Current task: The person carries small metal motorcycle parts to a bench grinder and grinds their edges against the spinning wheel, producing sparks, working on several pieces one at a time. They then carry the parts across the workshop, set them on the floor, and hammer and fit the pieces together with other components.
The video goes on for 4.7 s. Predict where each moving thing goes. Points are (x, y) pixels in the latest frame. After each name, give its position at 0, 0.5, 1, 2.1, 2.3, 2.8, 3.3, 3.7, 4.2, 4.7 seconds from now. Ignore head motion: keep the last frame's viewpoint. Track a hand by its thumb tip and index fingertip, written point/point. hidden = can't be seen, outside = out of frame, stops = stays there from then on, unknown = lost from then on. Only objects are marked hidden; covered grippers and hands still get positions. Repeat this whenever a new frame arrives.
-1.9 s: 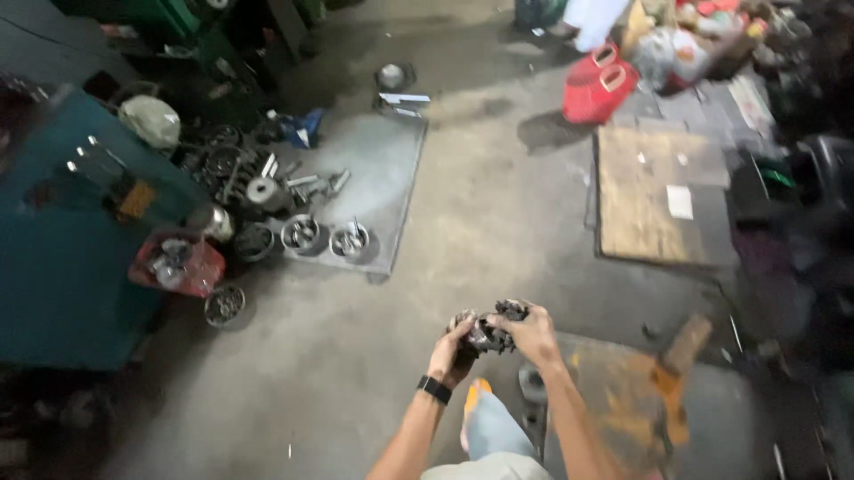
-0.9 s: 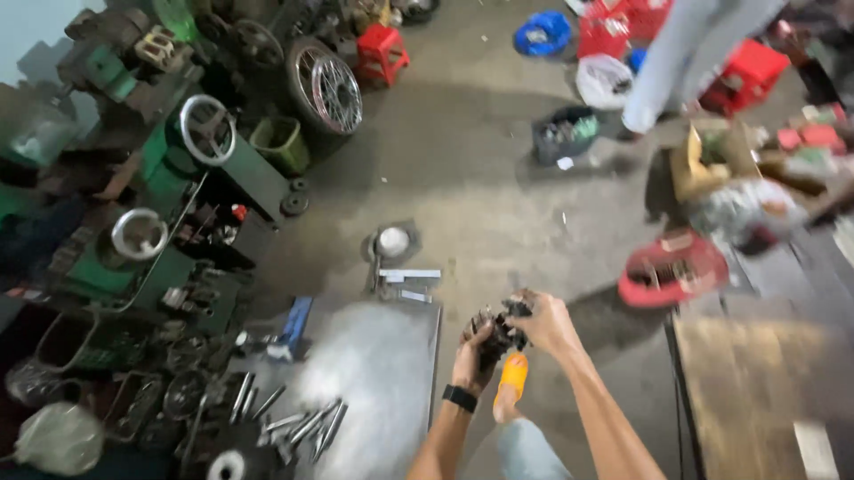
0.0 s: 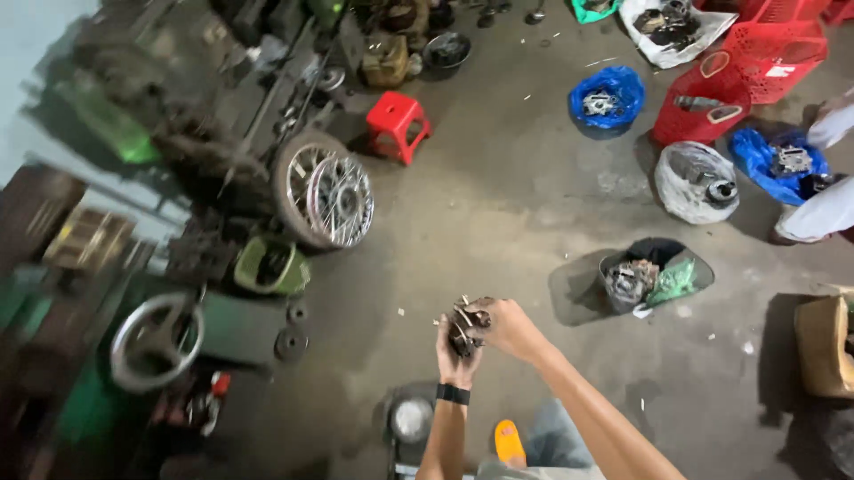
bunch of curved metal clutch shoes: (466, 328) (451, 144) (466, 21) outside outside outside outside outside outside outside
left hand: (444, 318)/(459, 309) (440, 139)/(449, 136) (459, 19)/(465, 18) outside outside outside outside outside outside outside
right hand: (469, 336)/(465, 314) (464, 117)/(462, 114) outside outside outside outside outside outside outside outside

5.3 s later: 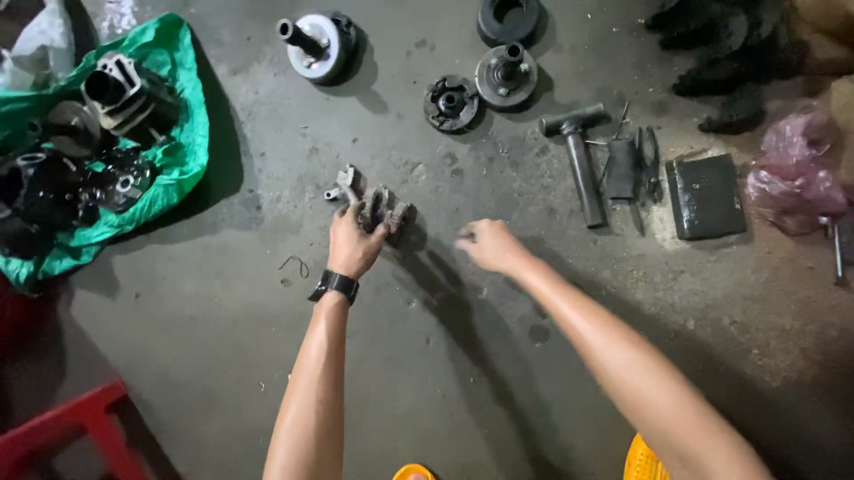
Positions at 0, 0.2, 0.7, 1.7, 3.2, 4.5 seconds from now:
round dark clutch hub plate: (451, 104) (451, 104) (451, 104) (451, 104) hidden (447, 268)
black-handled pick tool: (621, 168) (621, 168) (621, 168) (621, 168) (621, 168) (567, 228)
left hand: (382, 221)/(356, 199) (372, 220)/(363, 211) (394, 238)/(392, 238) (506, 191)/(503, 186) (398, 198)/(360, 171) (438, 299)/(420, 257)
right hand: (463, 241)/(464, 231) (524, 219)/(521, 209) (515, 164)/(509, 141) outside (465, 236)/(438, 185) (566, 246)/(577, 219)

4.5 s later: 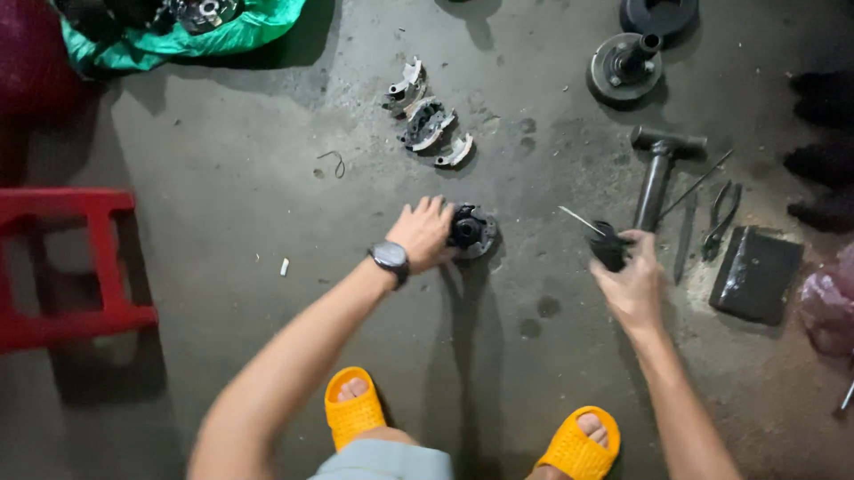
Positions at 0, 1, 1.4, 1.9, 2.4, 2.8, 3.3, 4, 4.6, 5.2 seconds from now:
round dark clutch hub plate: (470, 232) (486, 230) (491, 230) (490, 228) (492, 232) (494, 232) (489, 237) (482, 235) (475, 228) (484, 228)
black-handled pick tool: (604, 244) (518, 278) (513, 267) (522, 270) (558, 242) (557, 241) (555, 239) (551, 218) (555, 212) (538, 230)
left hand: (448, 256)/(450, 209) (476, 262)/(471, 227) (494, 261)/(492, 244) (498, 252)/(493, 245) (488, 228)/(488, 215) (488, 197)/(498, 177) (488, 270)/(471, 216) (480, 254)/(471, 212) (489, 220)/(487, 220) (489, 216)/(494, 209)
right hand: (595, 260)/(618, 240) (512, 280)/(505, 258) (518, 274)/(510, 256) (518, 259)/(518, 255) (548, 245)/(569, 235) (564, 242)/(567, 233) (550, 247)/(557, 234) (520, 236)/(506, 215) (532, 237)/(514, 223) (531, 229)/(535, 226)

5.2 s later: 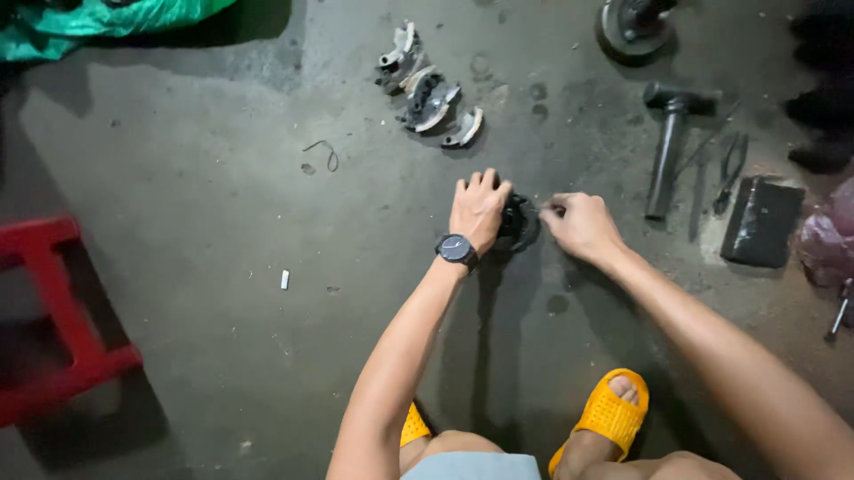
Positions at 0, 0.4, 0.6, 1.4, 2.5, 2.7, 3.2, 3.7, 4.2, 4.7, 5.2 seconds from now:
round dark clutch hub plate: (511, 221) (529, 218) (529, 218) (516, 229) (510, 227) (508, 228) (510, 227) (515, 227) (513, 228) (521, 228) (521, 228)
black-handled pick tool: (554, 211) (562, 216) (566, 219) (582, 230) (580, 194) (580, 201) (547, 269) (588, 209) (615, 243) stops
left hand: (499, 200)/(503, 192) (512, 197)/(520, 185) (516, 168)/(527, 157) (522, 257)/(506, 187) (492, 210)/(492, 202) (490, 213)/(491, 206) (491, 209)/(492, 199) (488, 209)/(473, 210) (480, 213)/(473, 212) (481, 186)/(474, 180) (500, 168)/(504, 156)
right hand: (546, 211)/(547, 206) (576, 223)/(576, 221) (576, 225)/(575, 225) (577, 236)/(581, 223) (532, 225)/(514, 211) (533, 227)/(517, 217) (514, 215)/(515, 218) (576, 214)/(595, 193) (622, 212)/(629, 200) (573, 207)/(574, 201) (643, 186)/(662, 174)

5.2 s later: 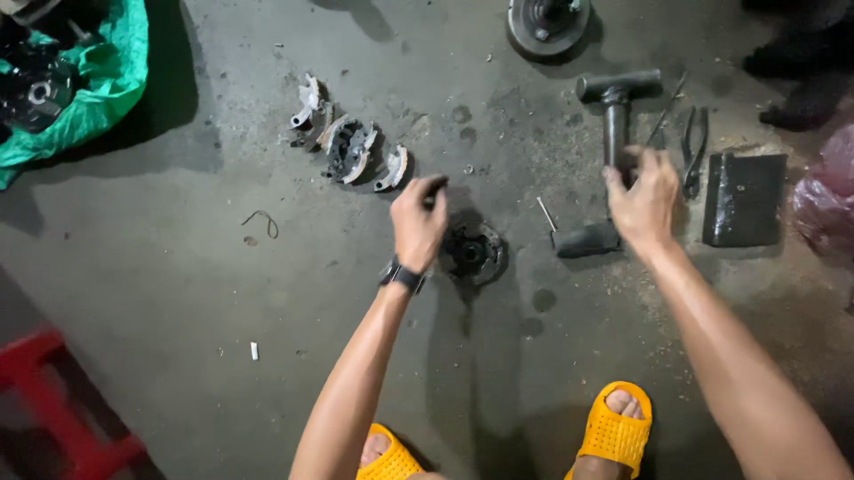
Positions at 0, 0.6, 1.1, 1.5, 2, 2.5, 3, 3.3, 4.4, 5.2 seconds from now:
round dark clutch hub plate: (474, 252) (475, 253) (461, 264) (464, 261) (472, 267) (475, 263) (473, 263) (470, 263) (456, 275) (456, 275)
steel T-shaped hammer: (617, 127) (605, 202) (497, 279) (504, 278) (497, 287) (595, 151) (606, 163) stops
dark worn clutch shoe: hidden hidden hidden hidden hidden hidden hidden hidden (392, 286) (455, 289)
left hand: (442, 191)/(444, 177) (493, 283)/(449, 223) (485, 291)/(434, 230) (486, 291)/(438, 232) (489, 292)/(450, 227) (429, 278)/(396, 241) (445, 258)/(434, 239) (438, 264)/(429, 245) (391, 292)/(380, 275) (457, 281)/(461, 277)
right hand: (606, 173)/(624, 157) (582, 242)/(598, 217) (515, 318)/(513, 274) (521, 325)/(521, 280) (516, 322)/(511, 277) (602, 196)/(608, 156) (504, 222)/(509, 217) (497, 196)/(505, 187) (495, 181)/(492, 169) (482, 274)/(481, 253)

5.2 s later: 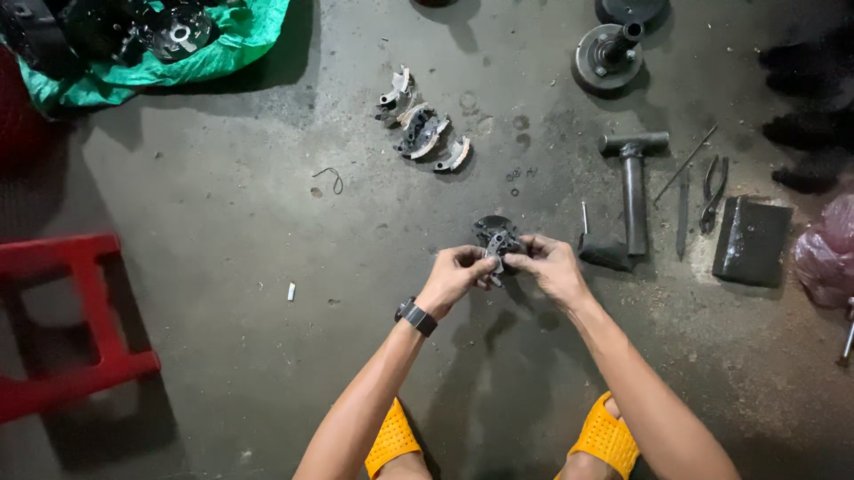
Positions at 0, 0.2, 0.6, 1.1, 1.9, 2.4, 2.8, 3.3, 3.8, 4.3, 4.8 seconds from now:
dark worn clutch shoe: (488, 261) (475, 242) (428, 214) stops
dark worn clutch shoe: hidden hidden (536, 248) (487, 244) (457, 233) (449, 227) stops
dark worn clutch shoe: (511, 247) (515, 253) (544, 224) (525, 236) (534, 235) (493, 252) (490, 247) (501, 253) (455, 261) (436, 245) (441, 256)
long thin metal rod: (683, 164) (683, 164) (683, 164) (683, 164) (683, 164) (683, 164) (683, 164) (683, 164) (683, 164) (683, 164) (689, 141)
left hand: (489, 259)/(491, 259) (478, 251)/(465, 244) (467, 239)/(460, 225) (483, 235)/(491, 229) (474, 239)/(464, 217) (477, 238)/(481, 229) (486, 245)/(486, 232) (492, 252)/(493, 244) (455, 256)/(457, 242) (433, 250)/(435, 235) (434, 262)/(439, 245)
right hand: (512, 258)/(513, 242) (514, 261)/(513, 247) (543, 228)/(541, 219) (519, 246)/(523, 230) (523, 230)/(527, 224) (512, 244)/(510, 243) (515, 243)/(505, 236) (517, 236)/(512, 240) (544, 215)/(545, 198) (691, 184)/(698, 182) (662, 148)/(667, 153)

